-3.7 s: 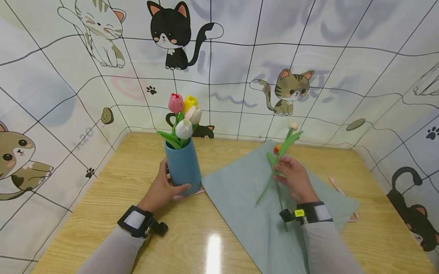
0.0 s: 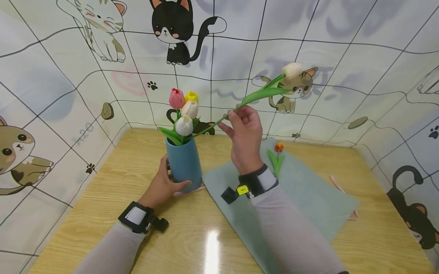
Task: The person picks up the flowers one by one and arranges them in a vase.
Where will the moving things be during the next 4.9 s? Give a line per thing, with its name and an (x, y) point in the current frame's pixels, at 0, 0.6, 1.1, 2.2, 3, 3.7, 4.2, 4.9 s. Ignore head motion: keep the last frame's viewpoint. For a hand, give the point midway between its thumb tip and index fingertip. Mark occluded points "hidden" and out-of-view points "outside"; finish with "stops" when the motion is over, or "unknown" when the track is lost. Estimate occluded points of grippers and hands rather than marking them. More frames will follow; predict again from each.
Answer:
pale pink tulip: (246, 101) (224, 98) (209, 94) (205, 98) (203, 117) (198, 125) (205, 123) (205, 123)
right hand: (235, 109) (211, 114) (194, 121) (190, 130) (191, 143) (187, 150) (230, 151) (278, 156)

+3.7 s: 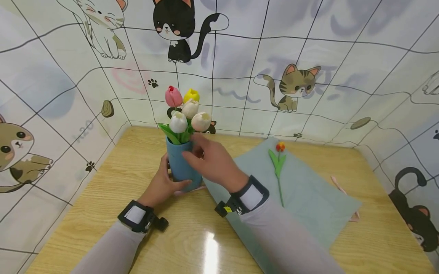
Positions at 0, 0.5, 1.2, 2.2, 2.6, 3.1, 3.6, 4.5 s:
orange-red tulip: (279, 172) (279, 172) (279, 172) (279, 173) (279, 173) (278, 173) (280, 172) (282, 162)
right hand: (188, 148) (231, 150) (279, 156) (281, 179) (283, 183) (284, 182) (286, 184) (285, 171)

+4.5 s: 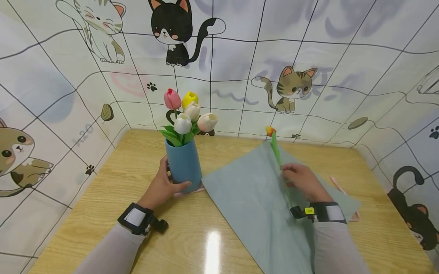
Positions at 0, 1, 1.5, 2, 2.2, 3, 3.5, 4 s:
orange-red tulip: (279, 163) (302, 153) (299, 143) (279, 123) (265, 113) (244, 99) (215, 96) (210, 99)
right hand: (284, 171) (300, 156) (297, 148) (274, 124) (259, 115) (231, 110) (200, 121) (196, 131)

